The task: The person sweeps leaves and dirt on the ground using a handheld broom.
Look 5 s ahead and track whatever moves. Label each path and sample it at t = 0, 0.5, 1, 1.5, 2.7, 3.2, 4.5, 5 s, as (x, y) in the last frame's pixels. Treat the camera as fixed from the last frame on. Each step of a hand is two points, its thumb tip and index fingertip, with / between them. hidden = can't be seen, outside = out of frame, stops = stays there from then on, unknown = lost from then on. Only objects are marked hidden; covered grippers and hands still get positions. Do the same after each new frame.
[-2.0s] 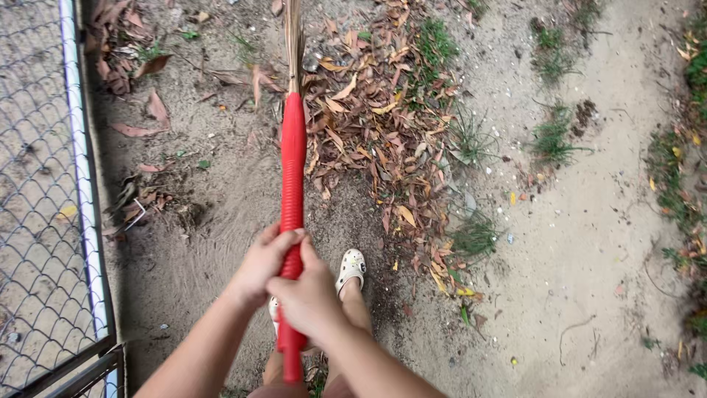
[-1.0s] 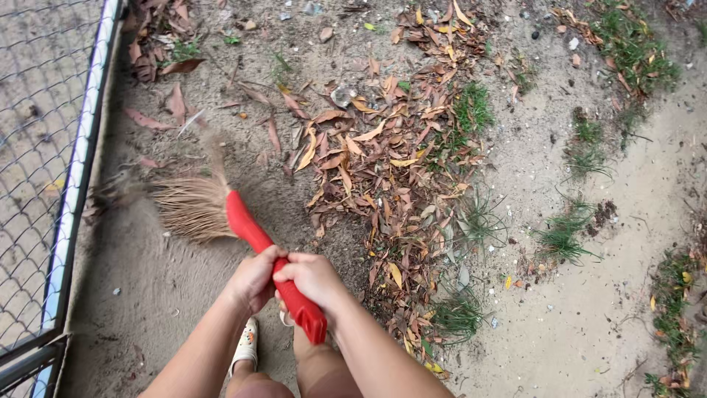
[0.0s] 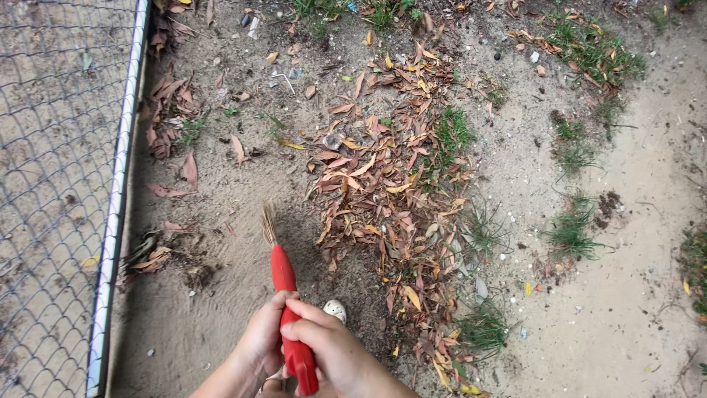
red-handled straw broom: (284, 276) (252, 319) (232, 361) (215, 363) outside outside outside outside
left hand: (286, 292)/(301, 302) (250, 318)/(266, 336) (216, 337)/(249, 317) (242, 349)/(226, 295) (259, 389)/(247, 338) outside outside outside
right hand: (289, 324)/(282, 303) outside/(246, 341) (193, 368)/(228, 309) (175, 367)/(213, 308) outside/(244, 360) outside outside outside

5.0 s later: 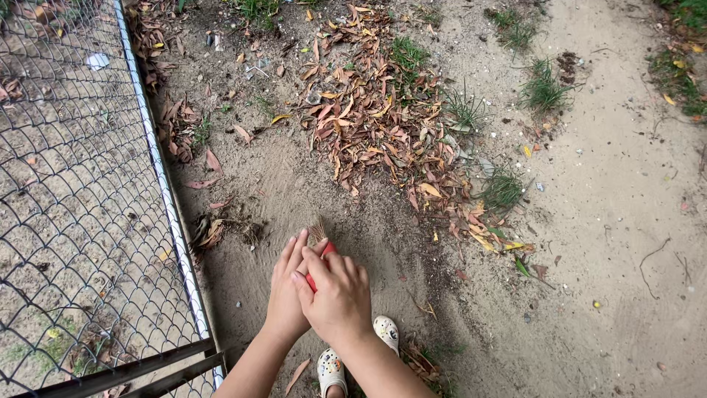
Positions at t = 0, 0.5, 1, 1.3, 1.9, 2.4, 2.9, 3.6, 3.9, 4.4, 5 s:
red-handled straw broom: (316, 265) (314, 279) (317, 278) (316, 273) (322, 269) (343, 217) (370, 187) (397, 177) (407, 168) (378, 163) (342, 139)
left hand: (327, 275)/(324, 240) (325, 293)/(322, 256) (321, 294)/(320, 260) (320, 294)/(318, 259) (329, 277)/(328, 242) (351, 214)/(345, 184) (368, 189)/(365, 168) (399, 182)/(392, 158) (405, 179)/(404, 149) (378, 177)/(381, 156) (346, 156)/(349, 144)
right hand: (295, 278)/(309, 250) (291, 296)/(304, 268) (289, 301)/(304, 276) (287, 299)/(300, 273) (300, 278)/(315, 254) (330, 206)/(337, 190) (359, 172)/(365, 159) (392, 172)/(395, 154) (402, 166)/(413, 141) (371, 161)/(385, 145) (327, 131)/(347, 124)

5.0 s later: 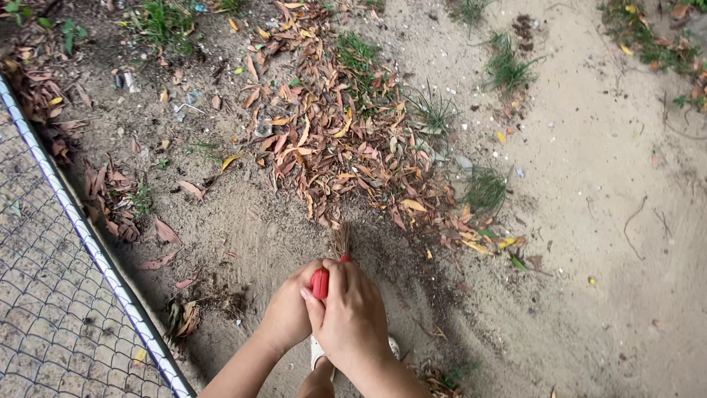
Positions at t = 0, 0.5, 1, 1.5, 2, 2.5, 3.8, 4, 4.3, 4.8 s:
red-handled straw broom: (326, 279) (348, 284) (427, 369) outside (361, 262) (421, 218) (510, 212) (484, 236) (395, 180) (463, 96)
left hand: (335, 293)/(334, 269) (330, 313)/(334, 287) (417, 365)/(425, 386) (442, 391)/(444, 387) (346, 267)/(347, 263) (437, 289)/(418, 253) (532, 271)/(509, 256) (487, 271)/(480, 271) (407, 221)/(396, 216) (454, 155)/(440, 155)
right hand: (306, 289)/(329, 265) (308, 317)/(334, 291) outside outside (439, 360)/(422, 353) (417, 328)/(415, 299) (530, 334)/(525, 283) (493, 310)/(488, 284) (432, 255)/(414, 227) (529, 193)/(504, 156)

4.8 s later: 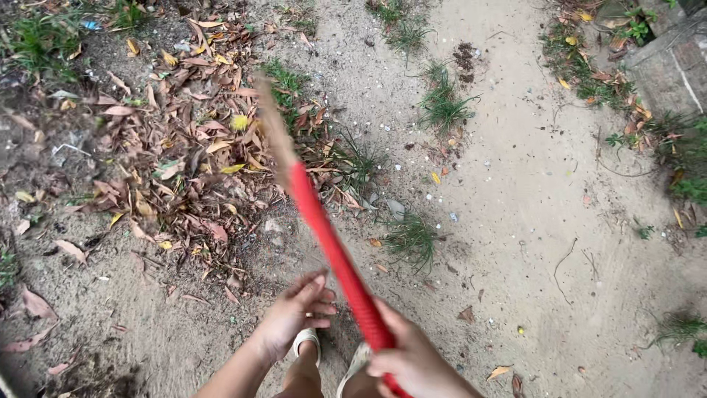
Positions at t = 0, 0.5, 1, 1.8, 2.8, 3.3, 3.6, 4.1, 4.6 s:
red-handled straw broom: (318, 221) (339, 232) (349, 160) (282, 44) outside (352, 28) outside outside outside
left hand: (317, 282)/(314, 267) (334, 277)/(341, 290) (398, 225)/(387, 220) (341, 113)/(324, 108) (371, 46)/(350, 45) (390, 67)/(379, 70) outside/(362, 8) outside outside
right hand: (375, 372)/(366, 297) (336, 321)/(335, 284) (418, 272)/(402, 224) (362, 138)/(341, 108) (398, 63)/(370, 44) (425, 55)/(399, 53) (427, 3)/outside outside outside

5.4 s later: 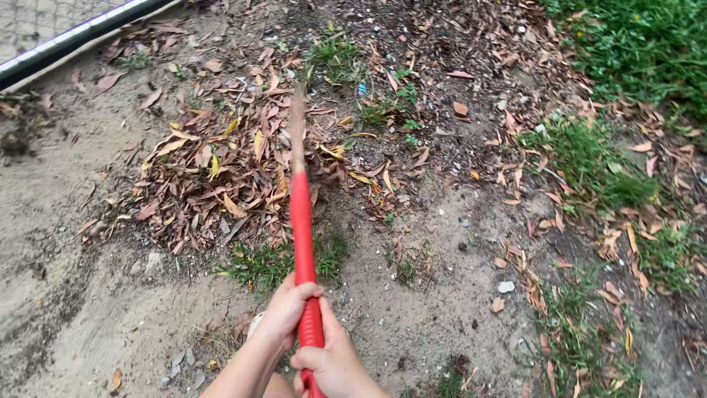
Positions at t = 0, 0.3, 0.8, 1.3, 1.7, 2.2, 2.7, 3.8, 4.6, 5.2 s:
red-handled straw broom: (300, 216) (209, 202) (156, 344) (250, 190) (178, 273) (341, 179) (150, 272) (65, 210) (197, 104) outside
left hand: (319, 289)/(315, 277) (250, 300)/(245, 280) (207, 349)/(217, 357) (249, 281)/(256, 255) (241, 305)/(236, 311) (333, 258)/(337, 234) (194, 304)/(187, 300) (81, 276)/(95, 267) (187, 163)/(202, 151) (43, 226)/(48, 229)
right hand: (298, 362)/(318, 293) (242, 381)/(249, 296) outside/(191, 397) (216, 333)/(264, 290) (218, 344)/(216, 322) (300, 291)/(337, 252) (183, 349)/(171, 311) (55, 336)/(99, 276) (147, 215)/(201, 180) outside/(6, 230)

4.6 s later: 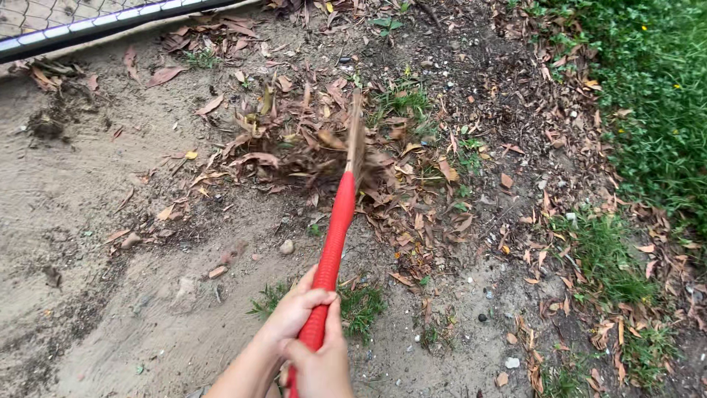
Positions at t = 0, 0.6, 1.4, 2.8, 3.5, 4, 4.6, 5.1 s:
red-handled straw broom: (341, 216) (78, 276) (193, 154) (63, 109) outside (207, 6) (172, 60) (381, 16)
left hand: (334, 294)/(334, 264) (137, 308)/(134, 303) (178, 256)/(186, 224) (118, 177)/(111, 167) outside (103, 53)/(123, 70) (204, 114)/(200, 123) (325, 72)/(337, 72)
right hand: (290, 351)/(328, 297) (114, 356)/(111, 325) (118, 303)/(185, 237) (85, 199)/(80, 171) (43, 15)/(24, 23) (174, 39)/(198, 52) (152, 97)/(164, 102) (270, 78)/(330, 79)

